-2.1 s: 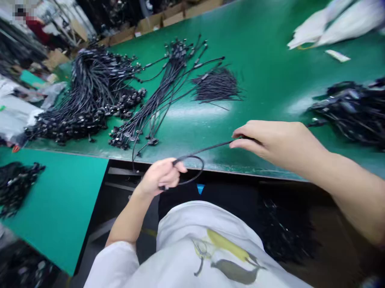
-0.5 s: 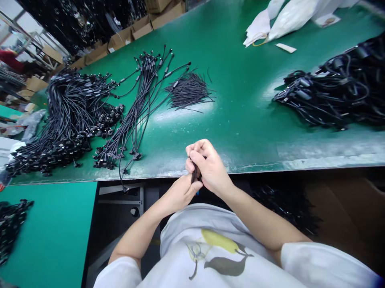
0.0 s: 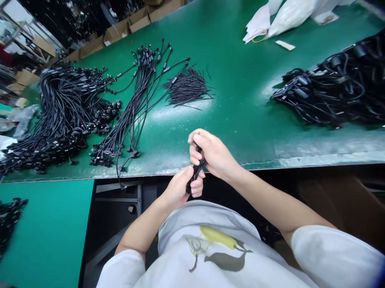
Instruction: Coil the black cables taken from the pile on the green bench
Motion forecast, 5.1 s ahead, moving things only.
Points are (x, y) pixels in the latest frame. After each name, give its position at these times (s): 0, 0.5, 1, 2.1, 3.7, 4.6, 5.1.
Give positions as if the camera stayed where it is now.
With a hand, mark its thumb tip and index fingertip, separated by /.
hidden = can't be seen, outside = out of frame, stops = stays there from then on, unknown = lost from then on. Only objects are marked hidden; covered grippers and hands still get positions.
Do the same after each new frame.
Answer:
black cable with plugs: (196, 172) (171, 149) (171, 151) (176, 144) (186, 164) (176, 149) (182, 161)
left hand: (196, 166)/(202, 177) (170, 147)/(176, 152) (172, 147)/(175, 157) (177, 144)/(181, 150) (185, 161)/(188, 166) (176, 140)/(185, 137) (183, 150)/(188, 157)
right hand: (190, 135)/(190, 142) (179, 170)/(179, 157) (189, 172)/(172, 171) (199, 121)/(201, 123) (191, 162)/(189, 160) (181, 146)/(188, 154) (187, 165)/(195, 170)

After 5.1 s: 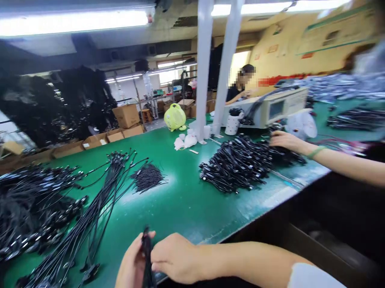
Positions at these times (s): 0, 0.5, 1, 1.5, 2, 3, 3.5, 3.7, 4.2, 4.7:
black cable with plugs: (147, 256) (152, 234) (151, 229) (218, 159) hidden hidden hidden hidden hidden hidden
black cable with plugs: hidden hidden hidden hidden hidden (86, 211) (66, 176) (72, 174) (117, 239) (140, 246)
right hand: (153, 261)/(162, 266) (160, 245)/(167, 252) (166, 233)/(161, 224) (222, 165)/(219, 156) (200, 185)/(198, 184) (94, 198)/(96, 198) (101, 140)/(109, 139) (121, 147)/(124, 147) (150, 207)/(154, 205) (145, 242)/(152, 247)

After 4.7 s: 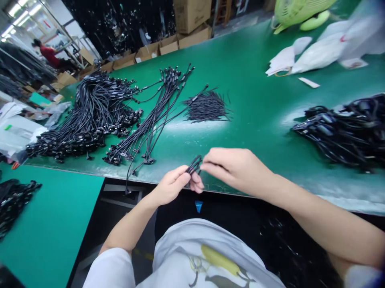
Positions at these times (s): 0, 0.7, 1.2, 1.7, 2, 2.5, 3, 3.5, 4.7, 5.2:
black cable with plugs: (194, 167) (203, 170) (212, 179) (212, 172) (182, 154) (211, 166) (216, 176) (204, 170) (200, 155) (198, 176)
left hand: (195, 176)/(199, 184) (204, 177)/(206, 183) (216, 180)/(218, 186) (215, 170)/(217, 179) (181, 151)/(186, 155) (210, 171)/(209, 178) (216, 177)/(221, 183) (203, 170)/(206, 177) (197, 158)/(205, 157) (198, 178)/(198, 184)
right hand: (202, 168)/(205, 173) (209, 156)/(202, 157) (205, 149)/(202, 148) (211, 141)/(208, 144) (192, 178)/(189, 173) (203, 160)/(203, 146) (221, 144)/(212, 161) (210, 170)/(208, 157) (204, 167)/(200, 167) (199, 184)/(198, 179)

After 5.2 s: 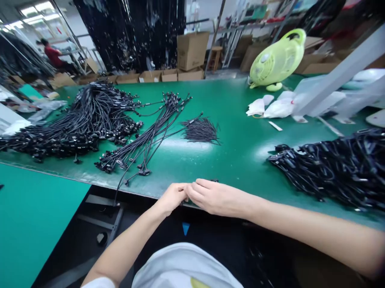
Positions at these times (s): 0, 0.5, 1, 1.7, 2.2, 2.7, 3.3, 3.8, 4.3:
black cable with plugs: (194, 190) (196, 180) (198, 171) (200, 175) (199, 168) (196, 171) (193, 175) (193, 179) (198, 183)
left hand: (193, 192)/(192, 199) (193, 190)/(199, 193) (191, 174)/(197, 167) (195, 177)/(198, 179) (192, 172)/(197, 172) (189, 176)/(194, 172) (183, 177)/(194, 181) (197, 188)/(201, 197) (201, 179)/(207, 184)
right hand: (195, 198)/(194, 193) (198, 190)/(200, 189) (201, 183)/(195, 181) (202, 185)/(192, 178) (194, 174)/(193, 174) (194, 171)/(192, 177) (194, 172)/(197, 177) (195, 175)/(201, 186) (204, 186)/(202, 190)

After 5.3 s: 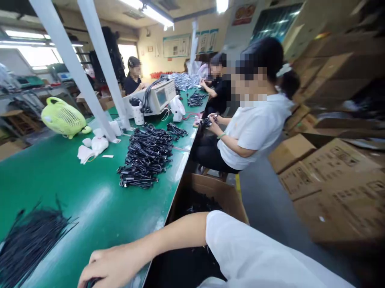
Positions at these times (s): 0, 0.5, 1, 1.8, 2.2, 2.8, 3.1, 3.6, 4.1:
black cable with plugs: (93, 282) outside outside (146, 135) hidden hidden hidden hidden hidden
right hand: outside outside outside (144, 134)/(146, 133) unknown

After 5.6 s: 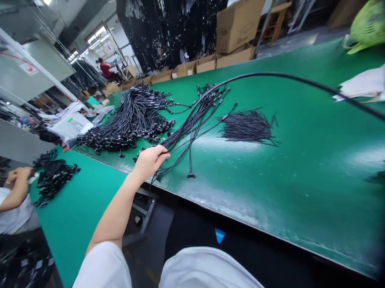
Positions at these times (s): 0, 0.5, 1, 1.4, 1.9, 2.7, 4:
black cable with plugs: (241, 77) (267, 126) (224, 180) (222, 173) (204, 156) (242, 196) (248, 204)
left hand: (166, 153)/(164, 154) (155, 151)/(156, 157) (191, 172)/(197, 167) (189, 170)/(196, 177) (166, 149)/(170, 153) (242, 205)/(249, 208) (250, 217)/(247, 218)

